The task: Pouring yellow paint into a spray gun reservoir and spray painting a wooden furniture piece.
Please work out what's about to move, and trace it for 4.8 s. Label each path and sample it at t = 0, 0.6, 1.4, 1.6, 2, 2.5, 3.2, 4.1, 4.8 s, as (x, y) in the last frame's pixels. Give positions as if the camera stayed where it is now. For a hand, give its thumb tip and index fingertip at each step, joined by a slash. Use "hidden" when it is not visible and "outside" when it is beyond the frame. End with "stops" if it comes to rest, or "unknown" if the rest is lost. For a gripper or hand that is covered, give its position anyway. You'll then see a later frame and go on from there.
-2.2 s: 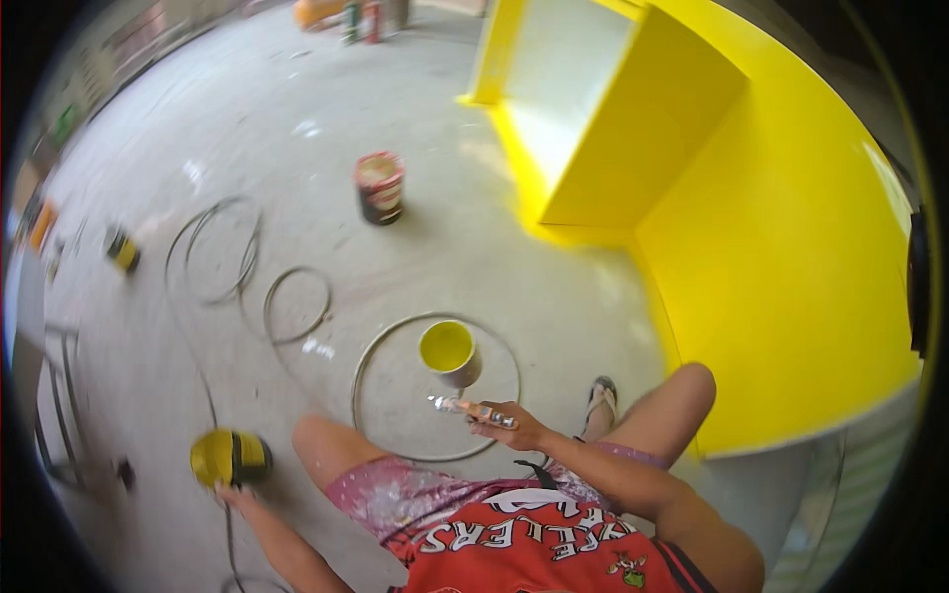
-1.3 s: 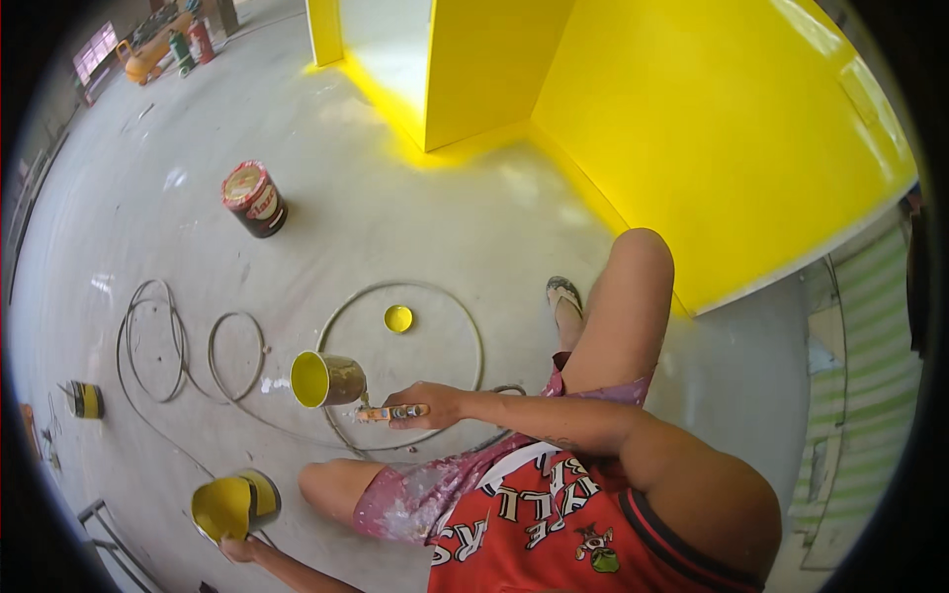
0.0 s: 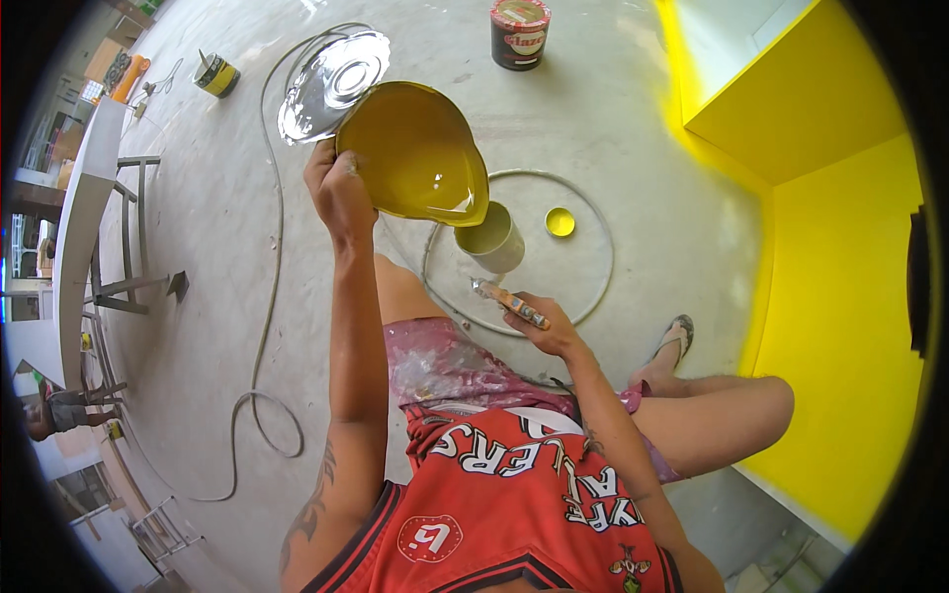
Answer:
open yellow paint can with attached metal lid: (408, 151) (420, 159) (424, 163) (426, 165) (427, 166) (423, 168) (420, 169) (395, 154) (298, 233)
orange spray gun with metal cup: (494, 277) (499, 280) (501, 282) (500, 283) (498, 286) (496, 288) (497, 288) (505, 284) (568, 265)
left hand: (349, 159)/(360, 133) (364, 160)/(373, 122) (365, 166)/(375, 132) (366, 164)/(377, 130) (367, 167)/(378, 135) (364, 171)/(368, 137) (360, 184)/(363, 142) (340, 165)/(336, 138) (274, 256)/(273, 259)
right hand: (505, 315)/(508, 309) (509, 320)/(512, 313) (512, 323)/(513, 315) (511, 322)/(511, 313) (509, 327)/(509, 314) (506, 327)/(507, 316) (508, 329)/(508, 318) (512, 328)/(505, 309) (552, 313)/(547, 291)

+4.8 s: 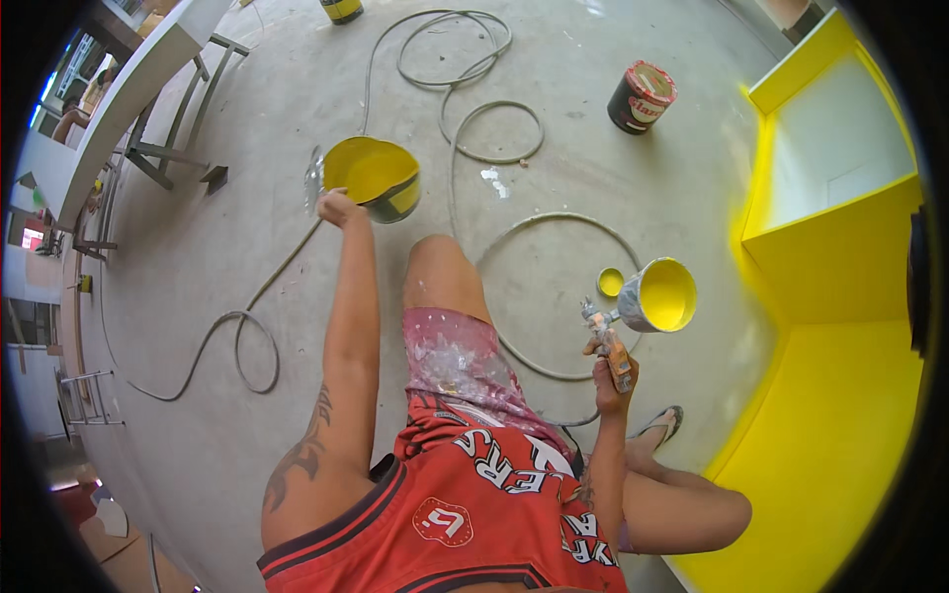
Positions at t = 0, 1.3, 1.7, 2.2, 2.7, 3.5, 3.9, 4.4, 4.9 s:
open yellow paint can with attached metal lid: (371, 179) (338, 216) stops
orange spray gun with metal cup: (627, 322) (668, 360) (669, 356) (720, 329) hidden hidden hidden hidden hidden
round spray gun cup lid: (609, 282) (603, 285) (612, 280) (683, 150) hidden hidden hidden hidden hidden
long grey air hose: (489, 249) (489, 249) (489, 249) (489, 249) (489, 249) (489, 249) (489, 249) (620, 293) (600, 263)
left hand: (339, 191)/(337, 193) (582, 294)/(615, 291) (604, 295)/(620, 275) (656, 135)/(676, 111) unknown
right hand: (598, 358)/(597, 337) (636, 380)/(640, 367) (640, 375)/(642, 365) (687, 378)/(696, 353) unknown

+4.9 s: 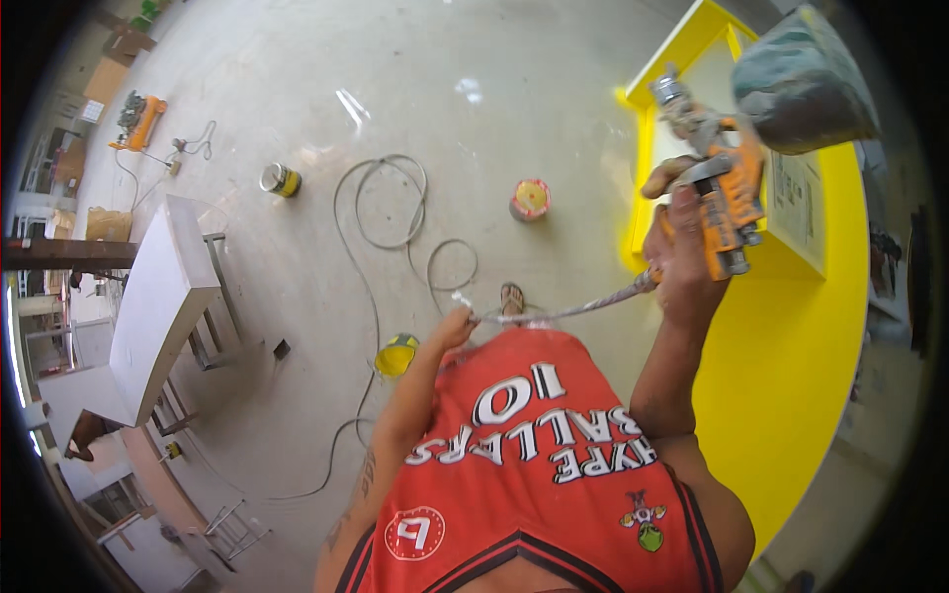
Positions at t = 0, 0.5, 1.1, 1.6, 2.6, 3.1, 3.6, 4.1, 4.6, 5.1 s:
orange spray gun with metal cup: (741, 148) (684, 48) (654, 4) (662, 13) (652, 43) (696, 88) (668, 9) (663, 0) stops
round spray gun cup lid: (833, 67) (760, 3) outside outside (709, 39) (754, 127) (719, 43) (723, 36) (705, 23) (706, 20)
long grey air hose: (534, 317) (528, 299) (494, 276) (469, 275) (458, 97) (493, 269) stops
left hand: (479, 322)/(470, 320) (469, 226)/(463, 224) (420, 161)/(421, 159) (395, 150)/(397, 149) (468, 67)/(477, 62) (674, 43)/(668, 71) outside/(680, 13) outside outside outside
right hand: (680, 186)/(673, 171) (635, 62)/(643, 61) (605, 15)/(615, 21) (606, 23)/(616, 28) (600, 41)/(620, 47) (649, 54)/(666, 68) outside outside outside outside

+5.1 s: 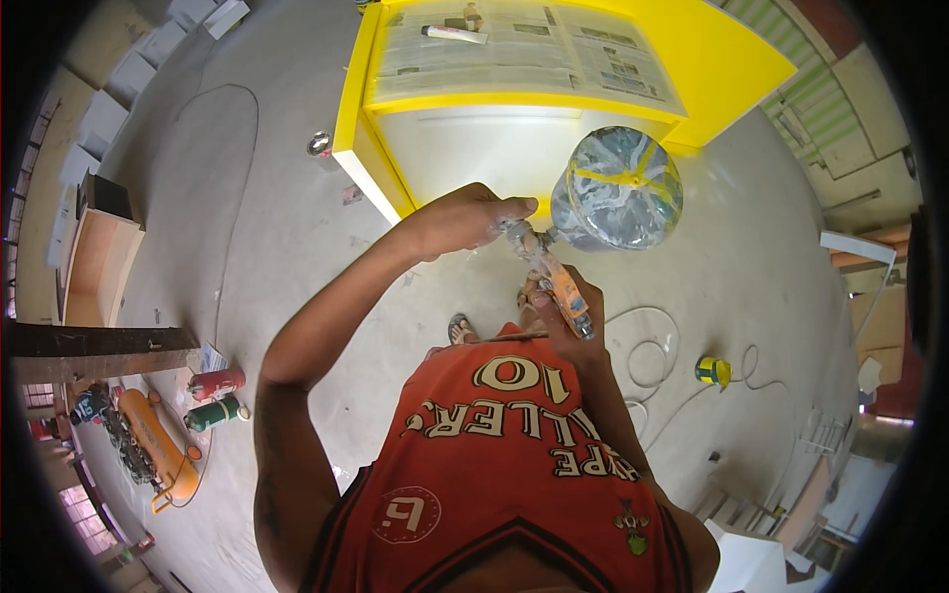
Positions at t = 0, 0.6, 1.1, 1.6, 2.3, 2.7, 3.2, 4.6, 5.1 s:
orange spray gun with metal cup: (571, 245) (522, 221) (552, 175) (764, 6) outside outside outside outside outside
round spray gun cup lid: (624, 185) (552, 159) (614, 93) hidden outside outside outside outside outside
long grey air hose: (638, 311) (638, 311) (638, 311) (583, 284) (453, 255) (428, 232) (411, 219) (535, 150) (526, 168)
left hand: (530, 206)/(490, 237) (485, 190)/(462, 231) (484, 266)/(494, 274) (453, 340)/(449, 337) (321, 372)/(318, 390) (307, 319)/(311, 344) (259, 300)/(274, 328) (407, 141)/(396, 141) (371, 127)/(357, 155)
right hand: (536, 293)/(535, 276) (501, 275)/(501, 259) (509, 234)/(509, 219) (725, 17)/(709, 27) outside/(423, 1) outside outside outside/(668, 8) outside/(634, 5)

